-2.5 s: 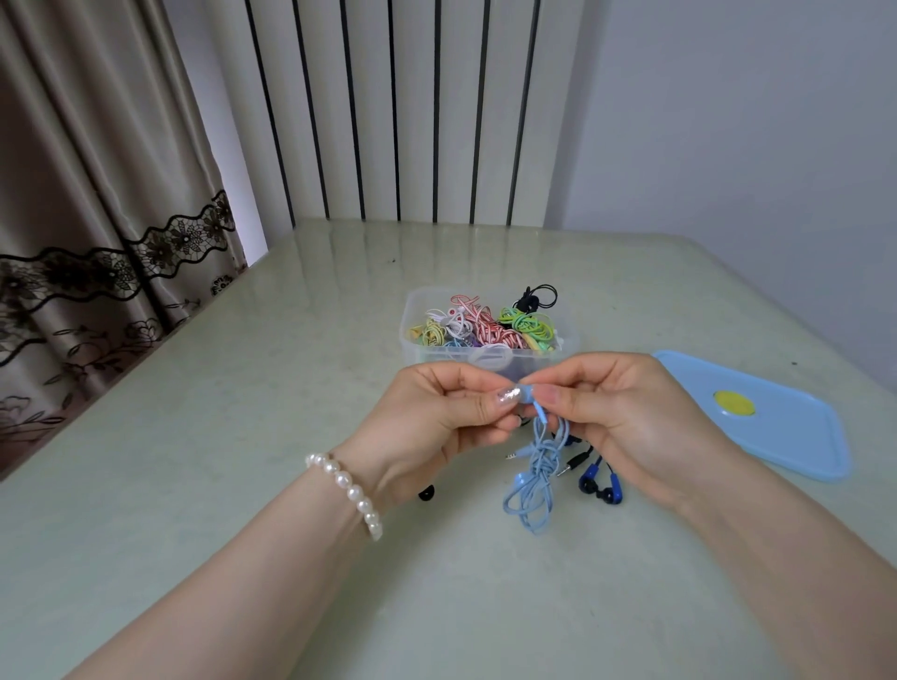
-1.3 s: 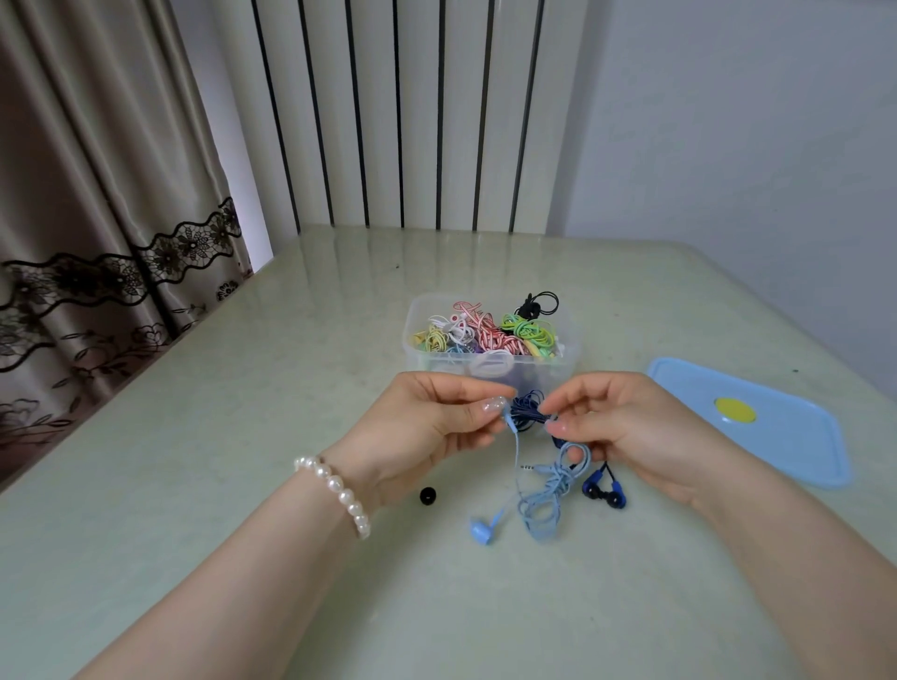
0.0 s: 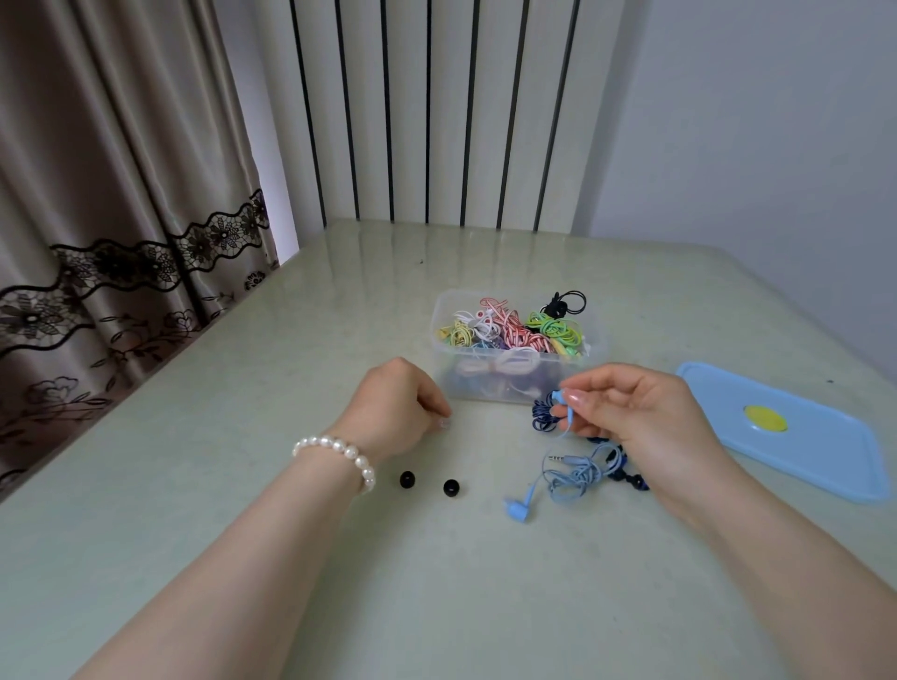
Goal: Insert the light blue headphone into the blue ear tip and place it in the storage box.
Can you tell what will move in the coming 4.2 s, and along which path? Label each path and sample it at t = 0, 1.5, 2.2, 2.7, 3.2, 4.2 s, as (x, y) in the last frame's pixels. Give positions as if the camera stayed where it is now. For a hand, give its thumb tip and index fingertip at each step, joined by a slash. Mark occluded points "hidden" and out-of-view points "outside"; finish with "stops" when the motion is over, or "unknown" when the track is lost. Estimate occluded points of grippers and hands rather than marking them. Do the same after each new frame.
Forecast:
blue ear tip: hidden (531, 395) (535, 397) (545, 398) (548, 386) (550, 390)
left hand: (444, 415)/(451, 408) (531, 409)/(539, 399) (533, 410)/(548, 405) (540, 414)/(554, 405) (543, 405)/(564, 393) (544, 393)/(553, 394)
right hand: (562, 397)/(555, 392) (551, 395)/(550, 377) (550, 402)/(547, 391) (549, 396)/(550, 387) (554, 387)/(550, 374) (561, 392)/(547, 393)

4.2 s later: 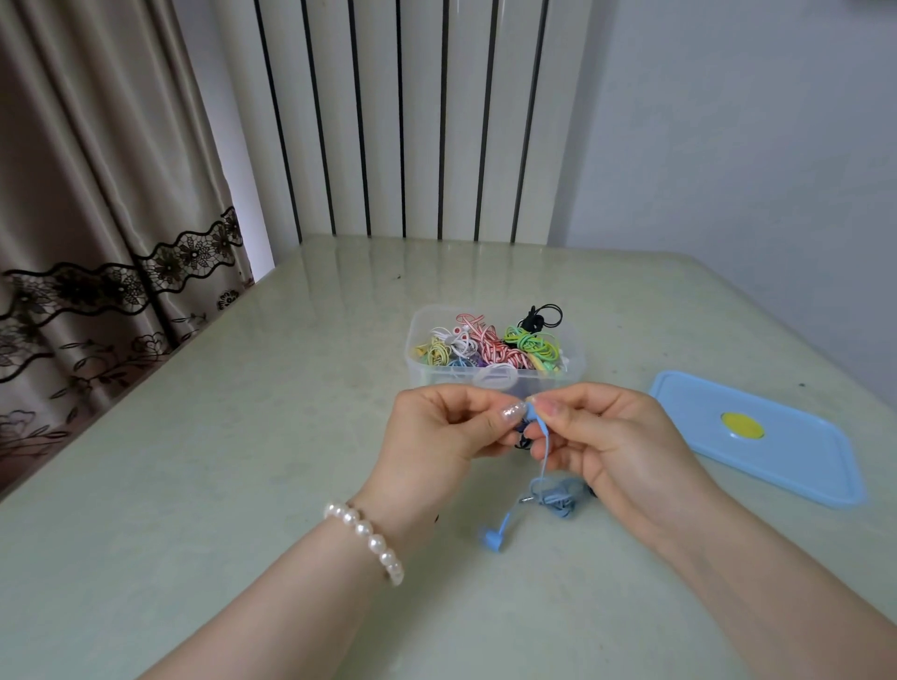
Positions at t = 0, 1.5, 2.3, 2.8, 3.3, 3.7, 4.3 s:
light blue earphones: (549, 491) (540, 490) (542, 507) (539, 509) (543, 505) (540, 509) (507, 497)
blue ear tip: (527, 409) (531, 406) (529, 417) (528, 424) (526, 415) (514, 418) (478, 432)
left hand: (521, 412)/(530, 414) (537, 415)/(545, 391) (523, 436)/(541, 433) (524, 434)/(525, 428) (524, 429)/(535, 405) (510, 431)/(518, 417) (481, 444)/(482, 432)
right hand: (537, 412)/(524, 412) (538, 410)/(530, 413) (538, 425)/(524, 420) (527, 430)/(524, 429) (535, 407)/(534, 419) (539, 387)/(530, 417) (518, 512)/(517, 507)

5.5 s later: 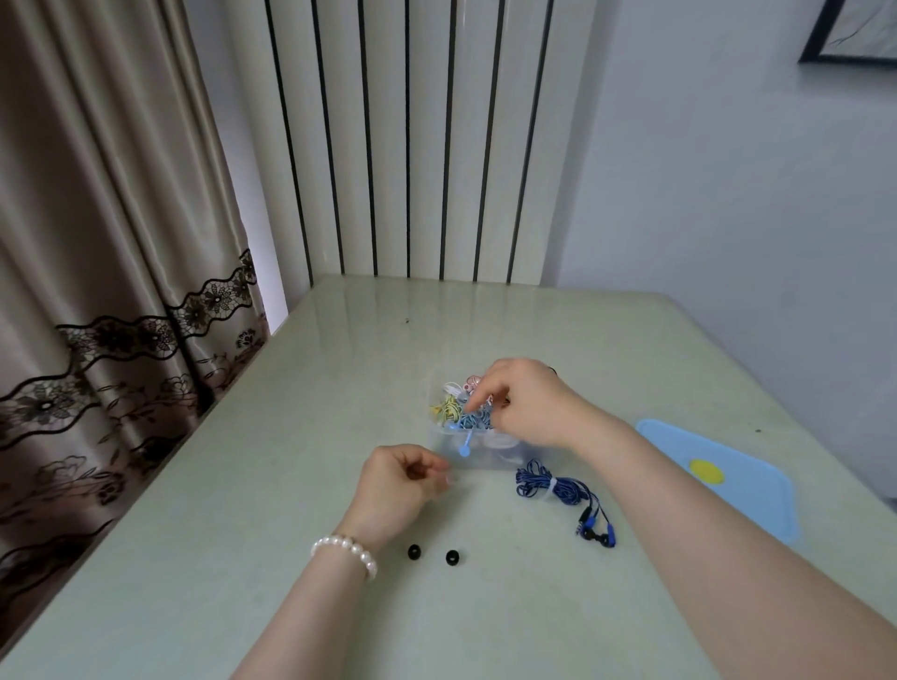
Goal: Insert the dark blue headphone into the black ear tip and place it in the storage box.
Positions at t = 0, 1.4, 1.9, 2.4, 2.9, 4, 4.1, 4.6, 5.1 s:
dark blue earphones: (556, 489) (555, 490) (521, 488) (511, 484) (513, 528) (522, 527) (521, 525) (520, 512) (522, 507)
black ear tip: (453, 557) (453, 557) (453, 557) (453, 557) (453, 557) (469, 479) (484, 485) (496, 463) (504, 471)
left hand: (453, 480)/(451, 471) (464, 503)/(463, 503) (489, 520)/(483, 503) (496, 481)/(500, 473) (480, 478)/(482, 481) (473, 495)/(467, 473) (491, 501)/(483, 483) (490, 478)/(495, 463) (499, 482)/(498, 466)
right hand: (502, 409)/(465, 405) (558, 520)/(581, 495) (537, 481)/(553, 463) (517, 473)/(522, 465) (486, 497)/(489, 481) (507, 482)/(504, 463) (508, 478)/(500, 461) (516, 470)/(515, 453) (514, 472)/(515, 457)

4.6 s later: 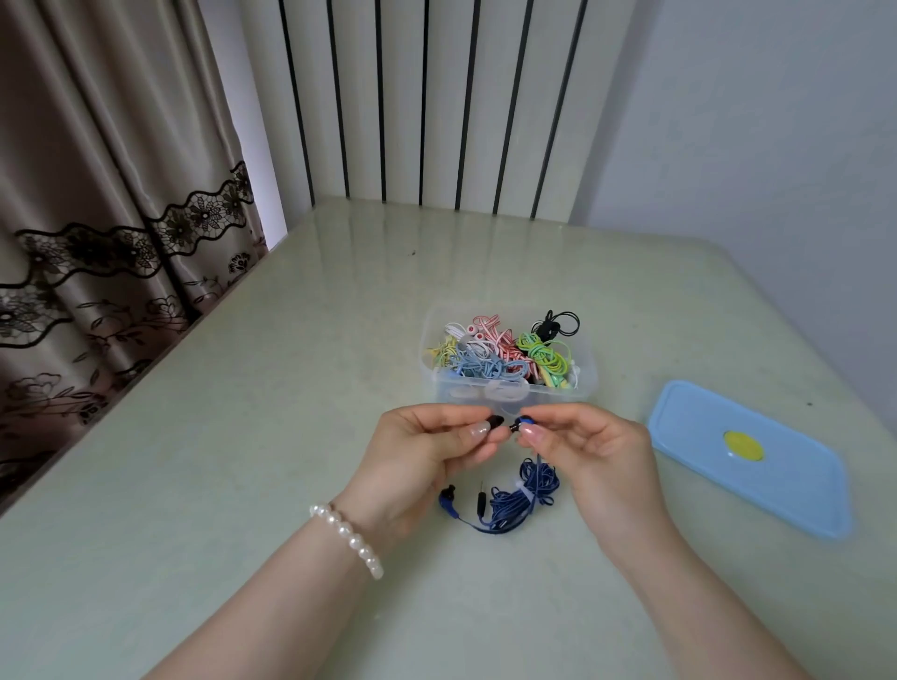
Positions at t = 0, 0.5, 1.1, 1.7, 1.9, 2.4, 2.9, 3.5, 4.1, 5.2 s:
dark blue earphones: (516, 498) (517, 495) (519, 496) (518, 498) (519, 499) (519, 499) (516, 496) (510, 499) (523, 526) (526, 526)
black ear tip: (495, 421) (505, 430) (509, 431) (512, 426) (513, 428) (524, 428) (515, 416) (518, 422) (514, 438) (520, 455)
left hand: (487, 437)/(495, 420) (497, 443)/(497, 425) (503, 443)/(502, 428) (504, 438)/(507, 421) (508, 439)/(510, 424) (520, 443)/(526, 425) (500, 425)/(504, 391) (506, 434)/(516, 423) (512, 447)/(507, 435) (404, 503)/(415, 481)
right hand: (519, 431)/(520, 412) (516, 433)/(519, 416) (519, 433)/(517, 421) (523, 430)/(520, 417) (522, 429)/(520, 419) (528, 428)/(529, 414) (520, 425)/(520, 402) (530, 430)/(515, 415) (521, 446)/(512, 445) (523, 444)/(518, 451)

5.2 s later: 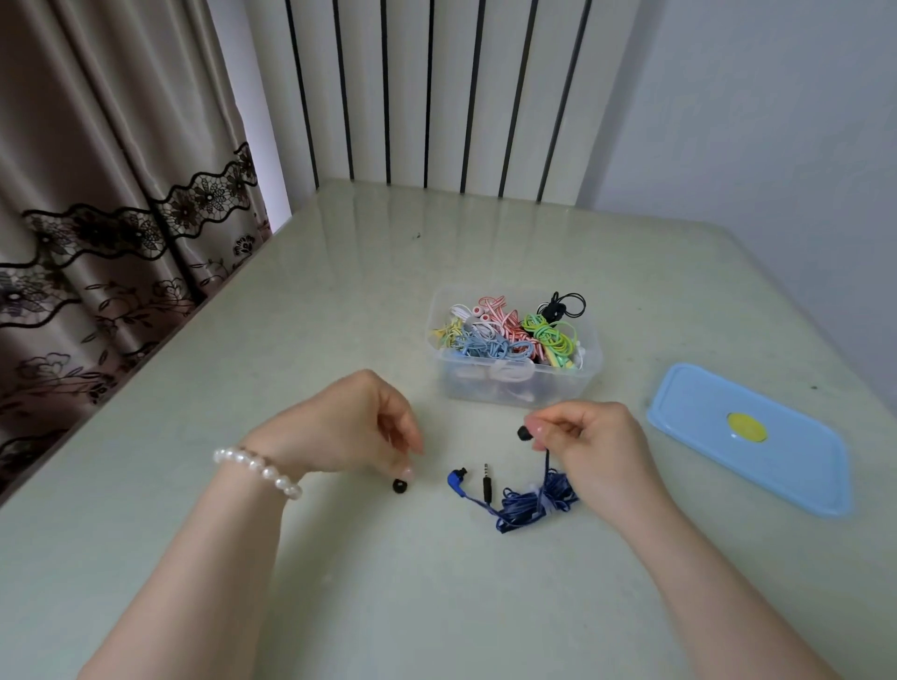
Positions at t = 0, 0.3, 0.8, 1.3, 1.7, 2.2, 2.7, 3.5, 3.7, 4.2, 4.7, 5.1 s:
dark blue earphones: (530, 502) (526, 504) (474, 478) (532, 489) (531, 493) (532, 496) (527, 494) (535, 495) (531, 494) (534, 481) (529, 480) (536, 487)
black ear tip: (524, 433) (519, 444) (529, 447) (543, 452) (543, 453) (543, 453) (545, 455) (536, 457) (537, 457) (537, 452) (544, 453) (550, 453)
black ear tip: (399, 485) (409, 480) (453, 444) (500, 405) (504, 408) (512, 413) (515, 401) (521, 402) (521, 400) (538, 386) (537, 379) (533, 390)
left hand: (410, 478)/(421, 457) (409, 493)/(419, 479) (450, 425)/(447, 415) (493, 416)/(503, 402) (498, 414)/(500, 405) (505, 421)/(508, 411) (514, 413)/(515, 402) (517, 419)/(513, 405) (516, 417)/(512, 402) (520, 403)/(536, 380) (504, 388)/(523, 363) (524, 411)/(537, 396)
right hand: (528, 423)/(523, 428) (525, 431)/(518, 429) (452, 505)/(466, 502) (526, 397)/(523, 388) (518, 402)/(514, 397) (518, 409)/(514, 406) (521, 399)/(519, 399) (523, 409)/(520, 401) (517, 402)/(525, 397) (547, 383)/(548, 377) (548, 380)/(542, 369) (539, 389)/(537, 389)

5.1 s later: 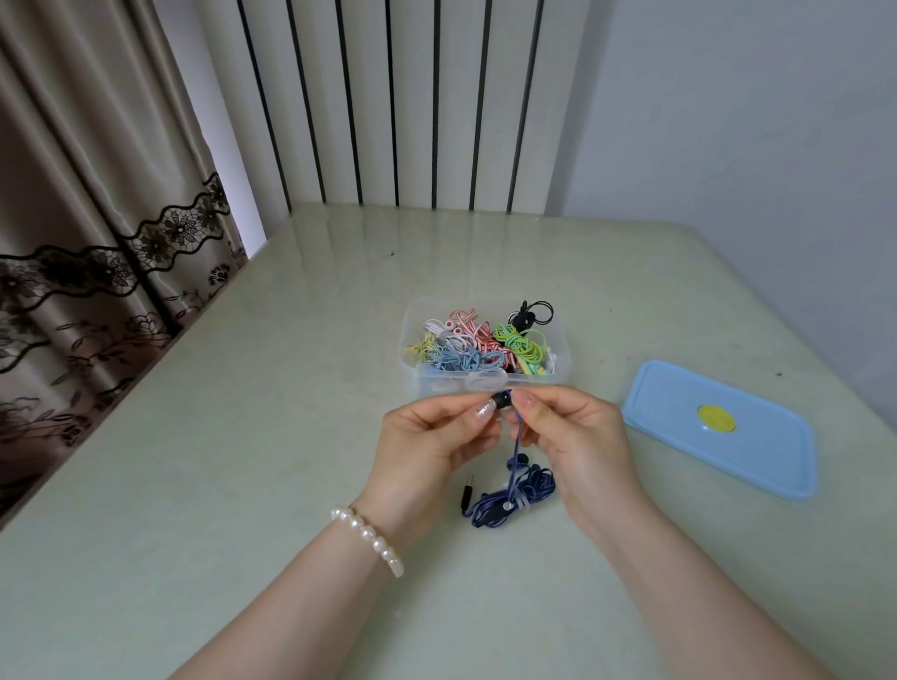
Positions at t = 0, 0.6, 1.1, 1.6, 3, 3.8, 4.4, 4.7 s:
dark blue earphones: (510, 495) (512, 500) (512, 503) (509, 502) (512, 502) (511, 452) (460, 287) (456, 315)
left hand: (493, 421)/(505, 405) (491, 429)/(488, 418) (497, 425)/(490, 404) (495, 423)/(490, 397) (495, 424)/(497, 407) (450, 405)/(462, 410) (394, 269)/(400, 269) (406, 293)/(415, 284)
right hand: (508, 397)/(505, 398) (498, 413)/(487, 408) (497, 414)/(491, 415) (499, 407)/(493, 412) (500, 406)/(489, 406) (512, 480)/(496, 451) (444, 268)/(459, 281) (441, 309)/(477, 298)

